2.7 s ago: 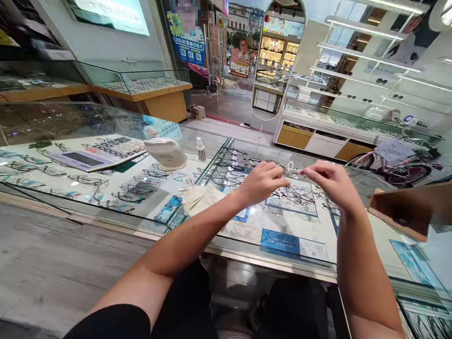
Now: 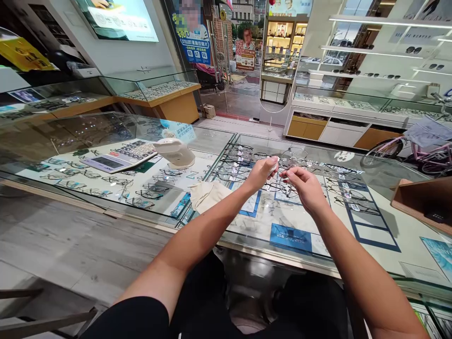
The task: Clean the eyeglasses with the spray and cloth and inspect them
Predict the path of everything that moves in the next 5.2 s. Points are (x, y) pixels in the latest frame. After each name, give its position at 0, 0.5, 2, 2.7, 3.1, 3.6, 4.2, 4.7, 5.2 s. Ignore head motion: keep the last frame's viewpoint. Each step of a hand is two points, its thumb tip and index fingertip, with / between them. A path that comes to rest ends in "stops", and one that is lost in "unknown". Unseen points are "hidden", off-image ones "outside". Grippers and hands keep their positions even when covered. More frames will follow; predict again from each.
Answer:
thin round-framed eyeglasses: (284, 171) (283, 171) (302, 165) (303, 165) (307, 163) (313, 161) stops
small white spray bottle: (273, 167) (273, 168) (279, 172) (285, 160) (293, 165) (304, 180) (303, 183) (215, 132) (192, 160)
left hand: (277, 155)/(275, 173) (278, 157)/(277, 172) (283, 158)/(284, 178) (290, 170)/(292, 161) (294, 175)/(295, 162) (297, 186)/(305, 178) (293, 186)/(303, 179) (225, 141)/(223, 136) (202, 164)/(200, 159)
right hand: (286, 172)/(285, 177) (285, 174)/(284, 179) (305, 161)/(302, 164) (307, 159)/(303, 163) (310, 157)/(307, 162) (317, 155)/(313, 159) (321, 153)/(318, 157) (321, 154)/(319, 159) (317, 157)/(314, 160)

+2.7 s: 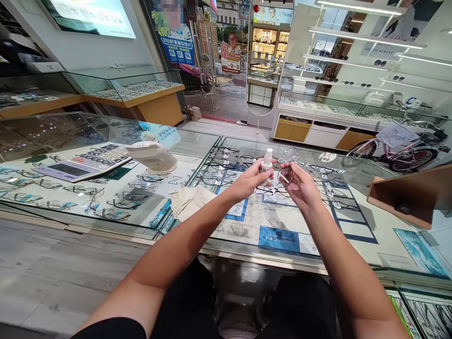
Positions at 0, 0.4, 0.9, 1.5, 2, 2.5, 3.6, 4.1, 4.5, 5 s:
thin round-framed eyeglasses: (287, 168) (291, 165) (296, 164) stops
small white spray bottle: (267, 163) (273, 168) (284, 183) (284, 186) (197, 135) (176, 164) stops
beige cleaning cloth: (191, 202) (191, 202) (191, 202) (191, 202) (191, 202) (191, 202) (201, 223) (198, 222) (220, 207) (243, 229)
left hand: (275, 172)/(277, 164) (278, 178)/(279, 164) (281, 189)/(289, 180) (278, 189)/(288, 181) (209, 145)/(207, 139) (185, 170)/(182, 164) (203, 207)/(206, 201) (208, 199)/(203, 200) (234, 156)/(223, 174) (243, 205)/(248, 195)
right hand: (290, 162)/(287, 165) (293, 160)/(291, 164) (300, 157)/(296, 161) (303, 156)/(301, 159) (304, 156)/(302, 161) (301, 159)/(297, 162) stops

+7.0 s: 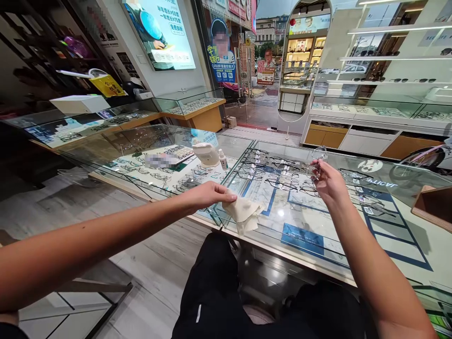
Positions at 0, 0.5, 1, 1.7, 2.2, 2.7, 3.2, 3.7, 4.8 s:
thin round-framed eyeglasses: (317, 163) (317, 163) (308, 163) (299, 168) (298, 169) (297, 168) (299, 167) (297, 170) (314, 159)
beige cleaning cloth: (244, 213) (252, 177) (284, 169) (288, 172) (296, 167) (307, 162) (306, 160) (306, 165) (299, 161)
left hand: (241, 199)/(237, 204) (259, 153)/(253, 156) (299, 148)/(292, 150) (300, 158)/(280, 158) (301, 153)/(301, 169) (305, 162)/(302, 161) (300, 160)/(301, 160) (304, 159)/(301, 165) (295, 150)/(301, 158)
right hand: (318, 160)/(314, 162) (319, 160)/(316, 161) (314, 160)/(309, 164) (302, 167)/(300, 172) (301, 167)/(298, 172) (300, 169)/(299, 167) (302, 168)/(301, 168) (297, 172)/(297, 167) (318, 161)/(315, 164)

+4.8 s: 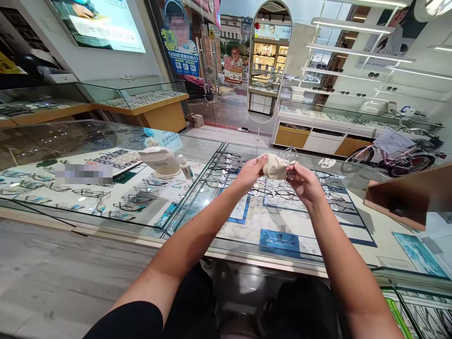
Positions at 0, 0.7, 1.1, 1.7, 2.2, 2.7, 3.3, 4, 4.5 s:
beige cleaning cloth: (274, 167) (286, 185) (284, 184) (287, 184) (279, 185) (279, 183) (275, 182) (279, 184) (278, 185)
left hand: (270, 156)/(275, 163) (292, 182)/(293, 182) (288, 176)/(289, 179) (292, 184)/(289, 178) (290, 176)/(284, 176) (289, 178)/(287, 175) (283, 169)/(281, 173) (281, 169)/(276, 181) (283, 171)/(281, 178)
right hand: (293, 166)/(290, 169) (295, 163)/(290, 167) (288, 167)/(284, 170) (288, 167)/(283, 169) (285, 168)/(284, 170) (286, 169)/(284, 168) (283, 170)/(281, 168) (284, 168)/(286, 174) (282, 171)/(279, 171)

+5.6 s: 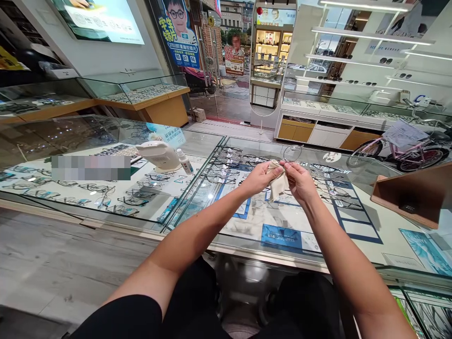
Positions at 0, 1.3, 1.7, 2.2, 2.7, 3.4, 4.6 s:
thin round-framed eyeglasses: (287, 163) (277, 174) (288, 160) (287, 160) (284, 163) (287, 162) (308, 155)
beige cleaning cloth: (278, 181) (275, 166) (272, 166) (280, 176) (282, 181) (282, 180) (280, 215)
left hand: (286, 169)/(283, 172) (280, 161)/(279, 165) (269, 147)/(276, 155) (287, 167)/(290, 176) (290, 174)/(288, 176) (288, 169)/(288, 178) (285, 171)/(284, 165)
right hand: (285, 165)/(281, 165) (275, 177)/(275, 178) (292, 164)/(287, 168) (289, 162)/(284, 163) (284, 165)/(282, 167) (289, 163)/(286, 165) (311, 153)/(307, 154)

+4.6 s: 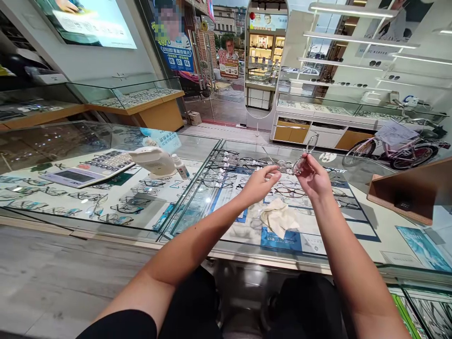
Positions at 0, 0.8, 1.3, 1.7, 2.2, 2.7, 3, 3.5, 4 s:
thin round-framed eyeglasses: (304, 156) (285, 164) (279, 168) (276, 170) (275, 172) (276, 171) (279, 169) (282, 169) (278, 169)
left hand: (282, 174)/(281, 167) (272, 175)/(282, 174) (260, 163)/(259, 143) (262, 164)/(265, 150) (262, 160)/(266, 160) (274, 166)/(273, 165) (278, 167)/(274, 177) (276, 168)/(271, 176) (278, 176)/(273, 155)
right hand: (307, 155)/(304, 156) (289, 165)/(288, 164) (280, 169)/(280, 170) (279, 171)/(278, 173) (278, 172)/(276, 176) (278, 172)/(276, 173) (281, 168)/(280, 169) (285, 167)/(286, 170) (283, 171)/(285, 174)

